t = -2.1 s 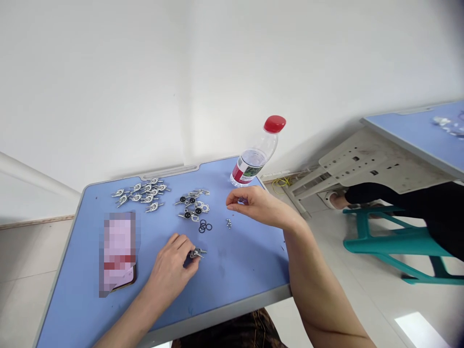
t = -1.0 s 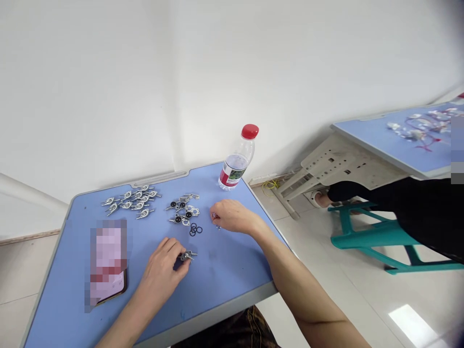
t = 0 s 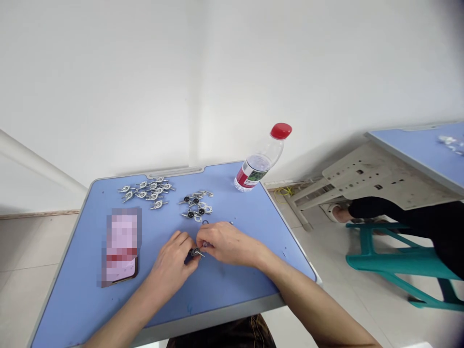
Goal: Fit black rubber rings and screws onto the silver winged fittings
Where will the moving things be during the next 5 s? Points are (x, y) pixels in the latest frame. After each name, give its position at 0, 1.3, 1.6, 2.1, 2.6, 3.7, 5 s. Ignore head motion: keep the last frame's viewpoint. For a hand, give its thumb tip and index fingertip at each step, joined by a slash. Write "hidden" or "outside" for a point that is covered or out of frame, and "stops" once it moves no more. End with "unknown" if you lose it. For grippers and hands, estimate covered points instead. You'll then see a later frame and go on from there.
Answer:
small thin screwdriver: (206, 244) (236, 212) (219, 219) (208, 234) (207, 236) (199, 241) (201, 241)
right hand: (206, 244)/(204, 250) (224, 201)/(216, 206) (217, 217)/(213, 221) (204, 235)/(203, 240) (203, 241)/(202, 247) (200, 242)/(193, 236) (204, 243)/(202, 243)

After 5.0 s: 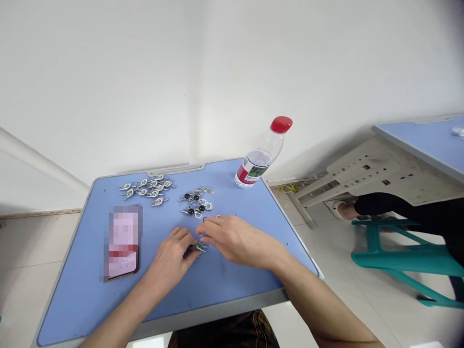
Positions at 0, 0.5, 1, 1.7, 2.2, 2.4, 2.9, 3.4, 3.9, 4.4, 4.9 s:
small thin screwdriver: (201, 237) (202, 237) (203, 237) (225, 201) (239, 190) (244, 195) hidden hidden hidden hidden hidden
left hand: (197, 247)/(195, 252) (198, 248)/(198, 249) (199, 248)/(193, 253) (195, 248)/(192, 240) (189, 248)/(193, 237) (191, 247)/(188, 243) (190, 246)/(199, 239) (193, 245)/(198, 243) (195, 245)/(201, 242) (196, 245)/(200, 242) (197, 247)/(198, 238)
right hand: (204, 239)/(201, 239) (201, 237)/(203, 240) (203, 240)/(207, 239) (218, 200)/(221, 206) (247, 174)/(242, 176) (243, 182)/(237, 178) (243, 196)/(231, 199) (242, 197)/(232, 201) (242, 197)/(232, 200) (240, 197)/(230, 200) (238, 197)/(230, 199)

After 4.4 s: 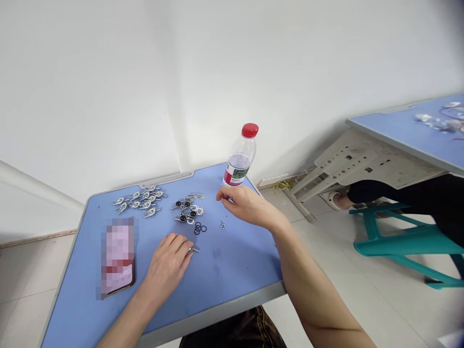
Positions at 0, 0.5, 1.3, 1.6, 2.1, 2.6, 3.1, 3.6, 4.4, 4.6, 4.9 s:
right hand: (226, 199)/(218, 202) (225, 199)/(218, 202) (225, 199)/(217, 202) (225, 199)/(217, 202) (225, 200)/(219, 203) (229, 216)/(225, 221) (225, 228)/(226, 231) (228, 225)/(228, 230) (192, 240)/(192, 244) stops

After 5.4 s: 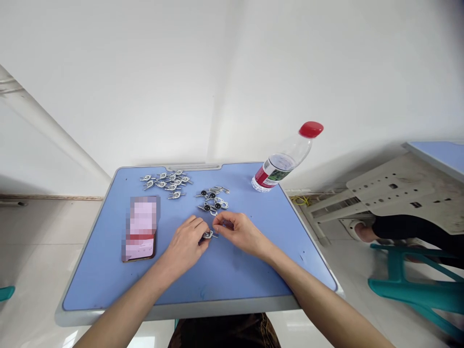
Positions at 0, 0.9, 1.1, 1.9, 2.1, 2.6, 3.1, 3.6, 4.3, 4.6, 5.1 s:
small thin screwdriver: hidden hidden hidden (221, 216) (223, 224) (219, 226) (216, 230) (217, 226) (216, 228) (216, 229) hidden
right hand: (216, 227)/(215, 232) (214, 230)/(215, 234) (215, 229)/(214, 234) (226, 213)/(218, 216) (222, 217)/(216, 222) (219, 220)/(214, 227) (219, 233)/(204, 232) (216, 223)/(206, 214) (211, 231)/(200, 225) (215, 225)/(206, 218) (213, 229)/(203, 221)

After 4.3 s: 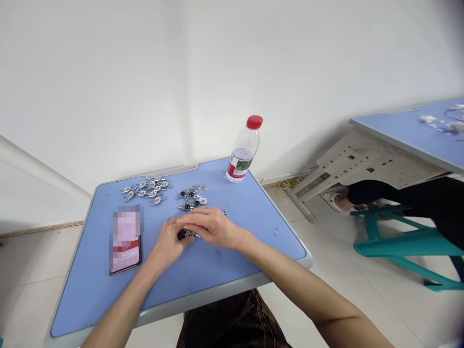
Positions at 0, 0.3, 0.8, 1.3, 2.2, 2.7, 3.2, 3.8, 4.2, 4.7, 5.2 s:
right hand: (187, 225)/(178, 222) (190, 220)/(182, 216) (189, 223)/(180, 218) (187, 222)/(181, 218) (194, 223)/(181, 215) (189, 224)/(180, 218) (192, 222)/(178, 214) (189, 213)/(185, 208) (194, 210)/(181, 200) (191, 213)/(179, 205) (189, 215)/(180, 210)

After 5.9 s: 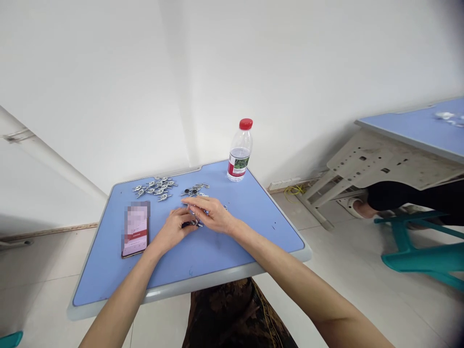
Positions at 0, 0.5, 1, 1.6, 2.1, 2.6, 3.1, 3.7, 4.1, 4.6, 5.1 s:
right hand: (193, 208)/(181, 202) (190, 207)/(189, 207) (192, 209)/(186, 209) (196, 208)/(188, 201) (193, 208)/(195, 208) (191, 202)/(190, 193) (196, 203)/(188, 193) (201, 208)/(192, 211) (195, 214)/(198, 214) (193, 213)/(201, 213) (193, 210)/(194, 208)

